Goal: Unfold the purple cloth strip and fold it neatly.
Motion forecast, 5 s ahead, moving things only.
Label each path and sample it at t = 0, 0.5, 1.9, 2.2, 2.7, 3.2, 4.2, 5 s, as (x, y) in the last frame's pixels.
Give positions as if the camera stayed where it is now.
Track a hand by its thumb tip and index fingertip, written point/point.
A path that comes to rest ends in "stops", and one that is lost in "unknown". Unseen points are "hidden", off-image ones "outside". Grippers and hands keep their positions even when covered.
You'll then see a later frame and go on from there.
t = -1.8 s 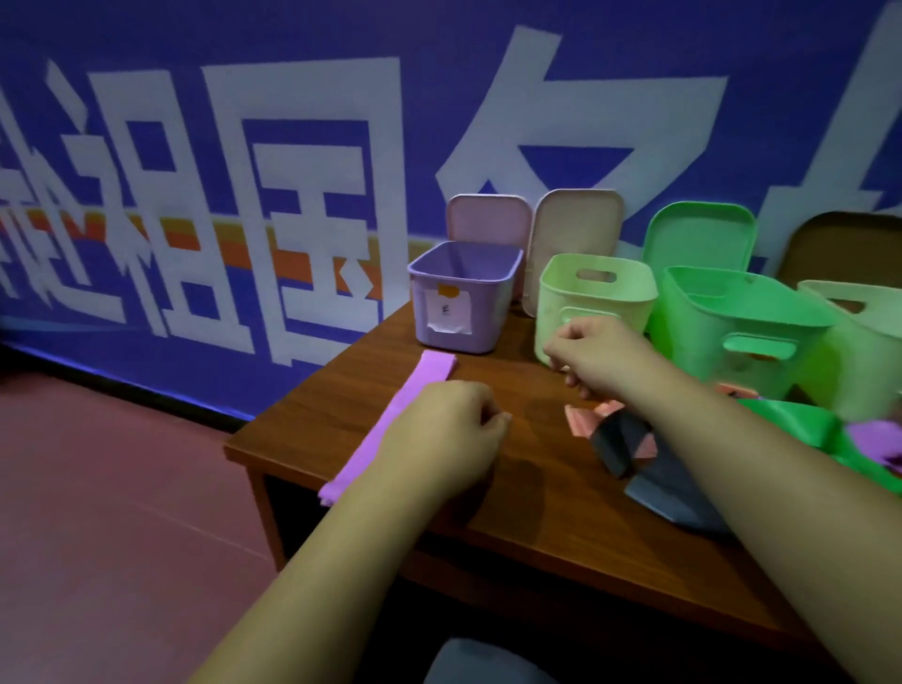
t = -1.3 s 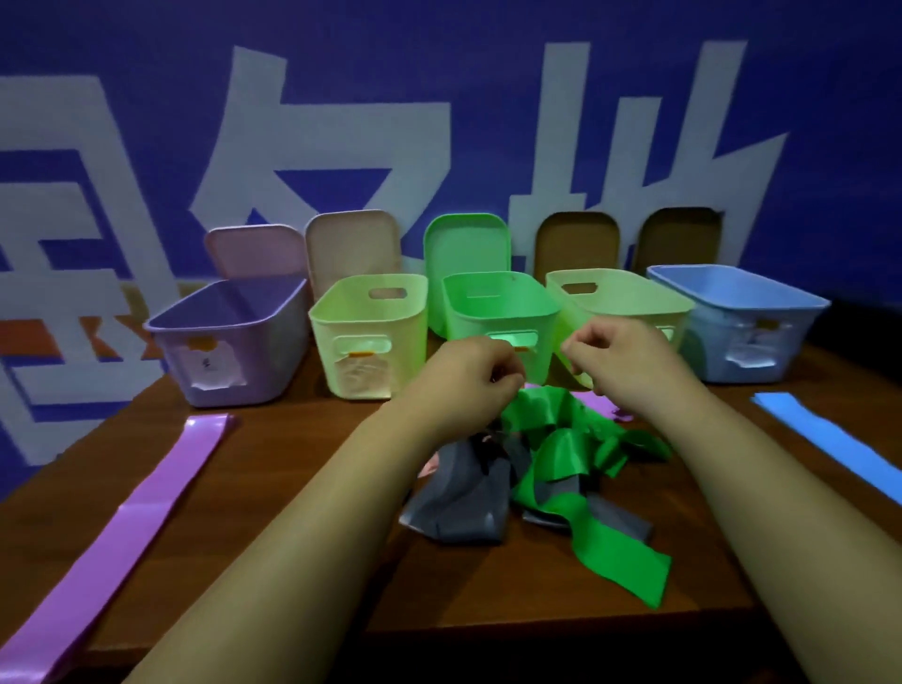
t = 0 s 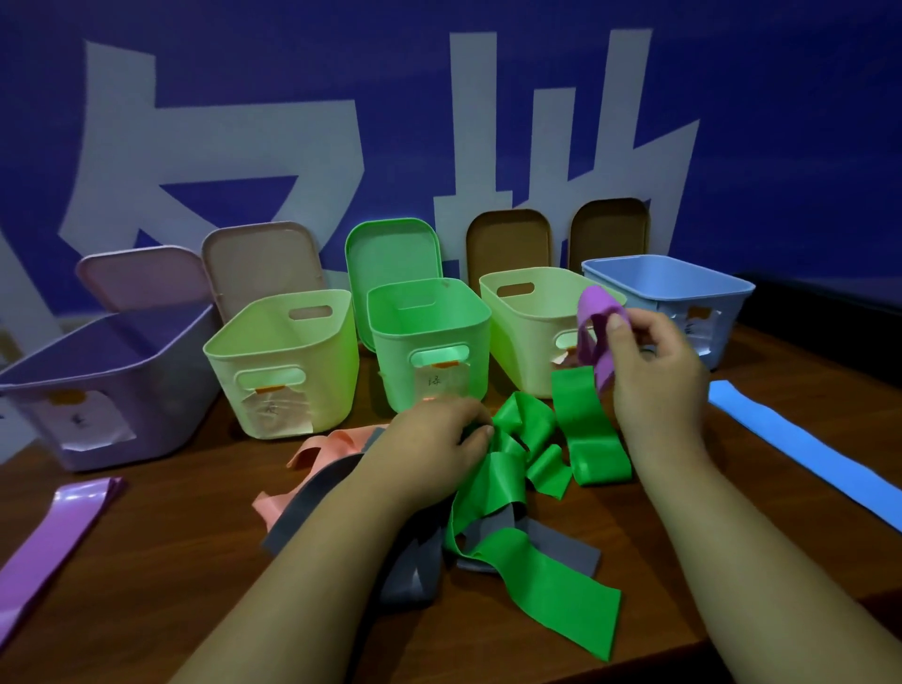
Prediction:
purple cloth strip: (596, 327) (496, 368) (501, 407) (502, 407) (474, 368) (483, 357) (478, 406) (520, 384)
left hand: (490, 426)/(490, 422) (492, 380)/(482, 356) (492, 395)/(490, 376) (484, 398)/(494, 380) (385, 356)/(397, 346) (359, 344)/(368, 336) (369, 374)/(381, 354) (465, 402)/(480, 394)
right hand: (625, 315)/(613, 316) (517, 375)/(511, 381) (506, 390)/(489, 371) (508, 396)/(493, 380) (579, 366)/(563, 355) (608, 351)/(580, 333) (580, 357)/(567, 327) (560, 359)/(543, 331)

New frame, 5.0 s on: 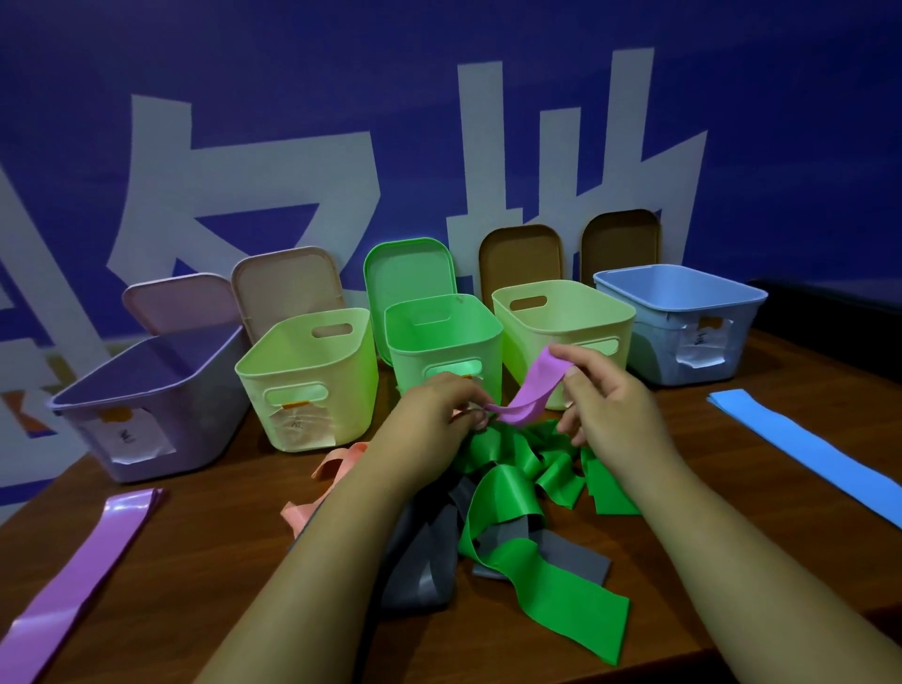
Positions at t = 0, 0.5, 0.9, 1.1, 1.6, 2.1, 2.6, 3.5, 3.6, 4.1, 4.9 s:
purple cloth strip: (530, 396) (477, 346) (398, 315) (327, 304) (183, 354) (92, 446) (19, 457) outside outside outside (124, 527)
left hand: (478, 414)/(492, 406) (429, 302)/(441, 302) (351, 182)/(366, 187) (285, 107)/(306, 116) (173, 154)/(205, 164) (96, 215)/(121, 209) (82, 456)/(131, 448) outside outside outside (182, 526)/(184, 522)
right hand: (568, 371)/(551, 344) (531, 358)/(510, 344) (439, 300)/(421, 289) (374, 281)/(359, 285) (244, 266)/(232, 293) (156, 273)/(167, 289) (69, 297)/(56, 290) (124, 473)/(119, 470) (120, 483)/(123, 474) (139, 497)/(148, 487) (221, 447)/(230, 468)

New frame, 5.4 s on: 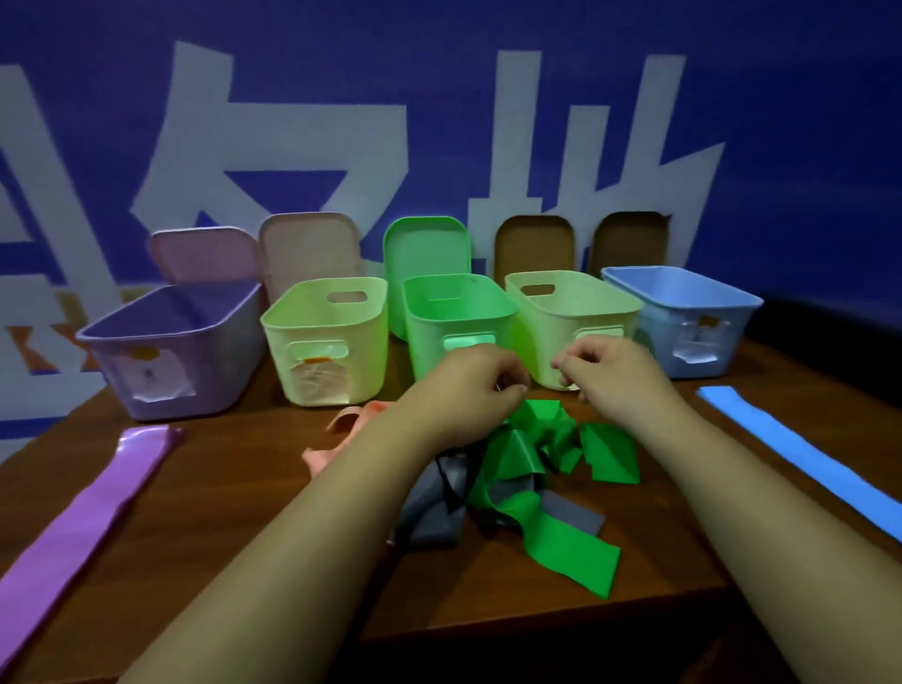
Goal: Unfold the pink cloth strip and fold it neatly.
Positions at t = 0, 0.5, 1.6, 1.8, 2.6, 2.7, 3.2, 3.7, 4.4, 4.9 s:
green cloth strip: (609, 451) (617, 454) (584, 404) (584, 405) (578, 388) (579, 390) (587, 399) (582, 403) (583, 398) (546, 399)
left hand: (521, 388)/(524, 386) (532, 419)/(532, 400) (551, 381)/(556, 383) (556, 369)/(557, 378) (528, 369)/(536, 360) (527, 382)/(547, 359) (556, 397)/(560, 371) (534, 397)/(552, 386) (546, 387)/(546, 379) (470, 357)/(507, 347)
right hand: (558, 360)/(560, 379) (592, 412)/(601, 430) (592, 389)/(585, 384) (585, 394)/(581, 376) (589, 393)/(587, 394) (589, 395)/(586, 396) (589, 399)/(585, 401) (589, 402)/(580, 400) (589, 399)/(581, 403) (579, 406)/(571, 403)

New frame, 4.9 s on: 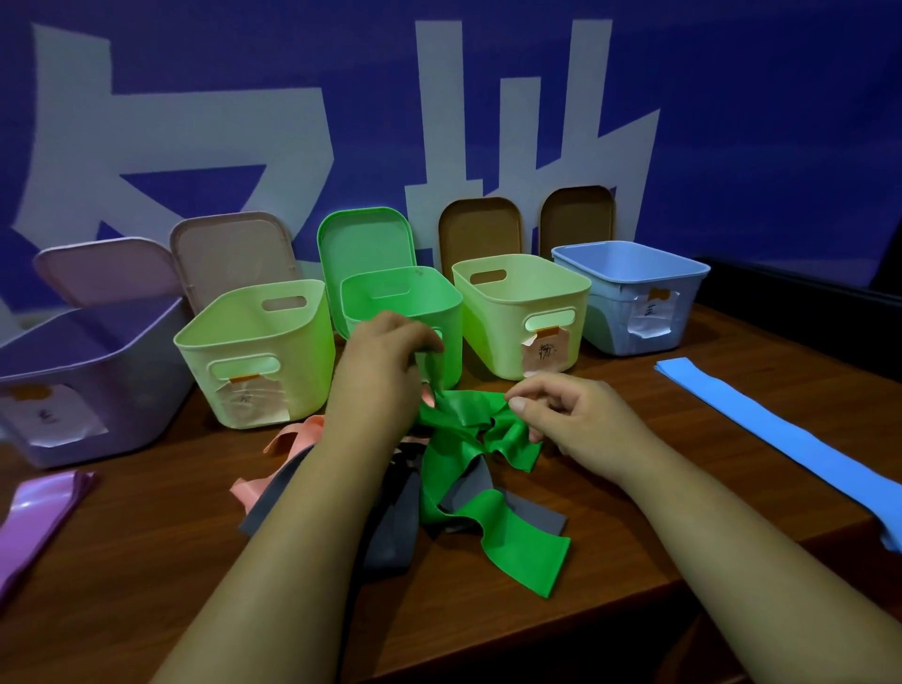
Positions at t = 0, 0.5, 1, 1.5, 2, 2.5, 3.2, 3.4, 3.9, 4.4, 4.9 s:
pink cloth strip: hidden hidden hidden hidden (329, 463) (302, 445) (287, 327) (279, 314) (282, 361) (325, 349) (385, 291)
green cloth strip: (465, 406) (424, 418) stops
gray cloth strip: (392, 519) (392, 519) (338, 528) (334, 479) (367, 424) (363, 474) (342, 521) stops
left hand: (398, 361)/(437, 346) (361, 416)/(370, 375) (321, 426)/(335, 420) (315, 414)/(312, 387) (291, 429)/(280, 411) (274, 427)/(287, 407) (243, 285)/(244, 249) (228, 261)/(216, 203) (217, 274)/(212, 249) (242, 271)/(245, 238) (325, 261)/(339, 259)
right hand: (517, 401)/(510, 399) (487, 405)/(485, 424) (359, 451)/(387, 448) (370, 411)/(374, 418) (415, 339)/(403, 342) (383, 397)/(376, 381) (295, 359)/(295, 339) (292, 326)/(295, 328) (275, 311)/(299, 340) (336, 290)/(343, 306) (466, 244)/(470, 263)

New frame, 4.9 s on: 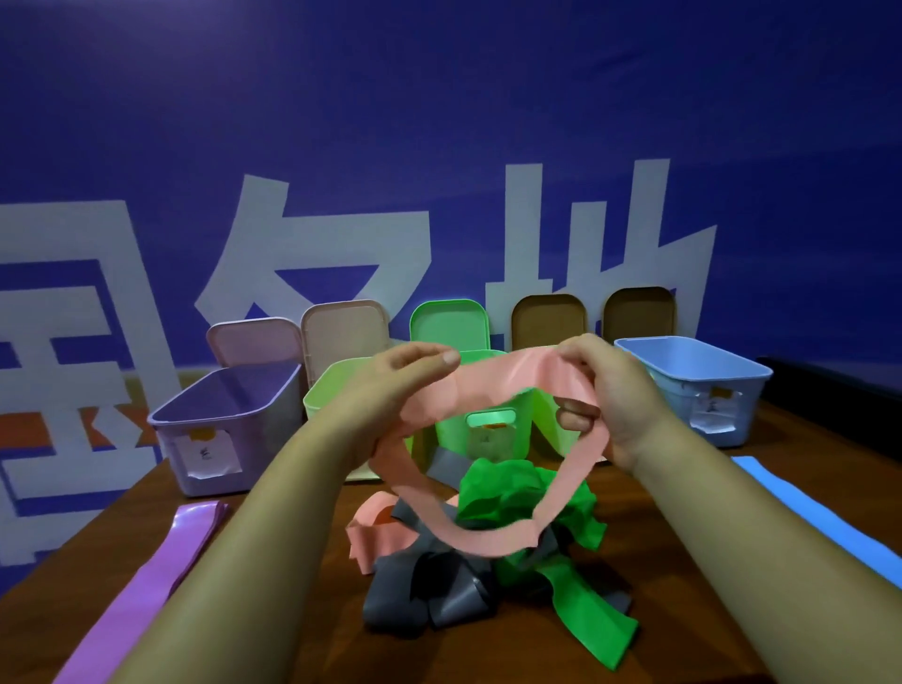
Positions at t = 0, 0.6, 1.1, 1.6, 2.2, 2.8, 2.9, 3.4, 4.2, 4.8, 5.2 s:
pink cloth strip: (493, 384) (535, 432) (526, 439) (507, 434) (524, 350) (571, 391) (588, 405) (670, 481) (688, 530) (679, 580) (682, 586)
left hand: (453, 359)/(459, 356) (483, 418)/(479, 434) (471, 427)/(481, 427) (485, 306)/(487, 305) (526, 189)/(548, 194) (555, 228)/(567, 228) (568, 248)/(577, 248) (632, 349)/(637, 351) (647, 389)/(652, 388) (632, 455)/(634, 451) (630, 468)/(635, 458)
right hand: (557, 352)/(560, 367) (540, 376)/(534, 386) (536, 386)/(533, 395) (533, 394)/(530, 415) (556, 373)/(547, 371) (599, 449)/(587, 444) (623, 460)/(609, 461) (764, 556)/(748, 548) (807, 618)/(783, 579) (804, 663)/(768, 587) (811, 624)/(781, 596)

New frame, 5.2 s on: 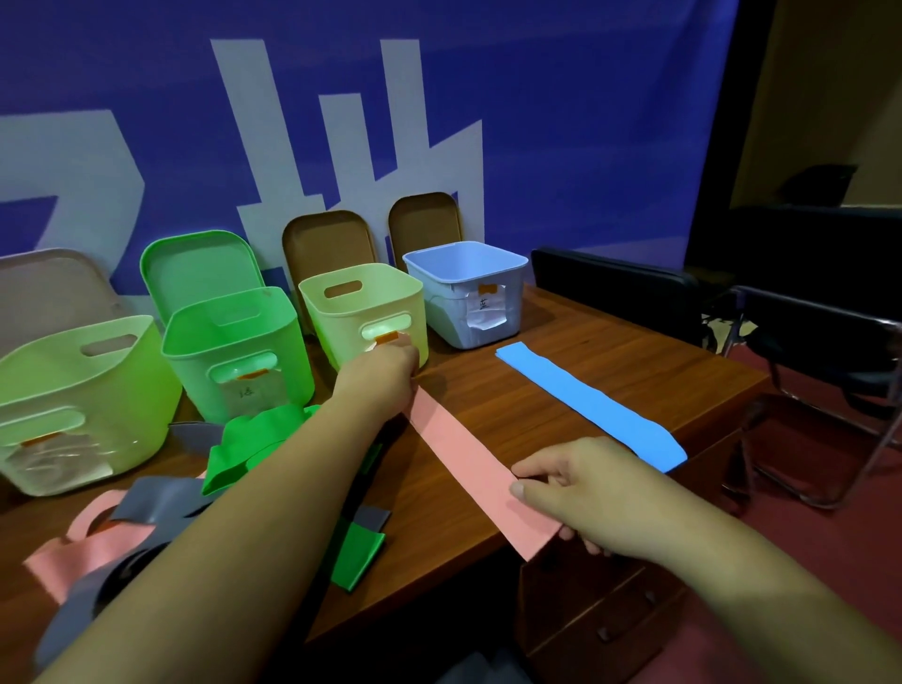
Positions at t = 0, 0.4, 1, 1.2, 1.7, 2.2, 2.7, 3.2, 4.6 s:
pink cloth strip: (475, 470) (478, 469) (498, 433) stops
pink cloth strip: (82, 550) (82, 550) (82, 550) (82, 550) (83, 543) (13, 465) (64, 450) (67, 485) (62, 512)
left hand: (407, 381)/(411, 370) (421, 400)/(418, 388) (210, 411)/(208, 425) (126, 458)/(134, 456) (96, 501)/(101, 488) (11, 391)/(21, 396) (103, 424)/(72, 394) (102, 442)/(118, 420) (115, 466)/(121, 456)
right hand: (518, 481)/(506, 462) (514, 466)/(519, 478) (320, 462)/(328, 472) (215, 464)/(223, 478) (126, 528)/(130, 491) (133, 475)/(138, 433) (138, 439)/(163, 417) (135, 452)/(156, 443) (122, 476)/(116, 463)

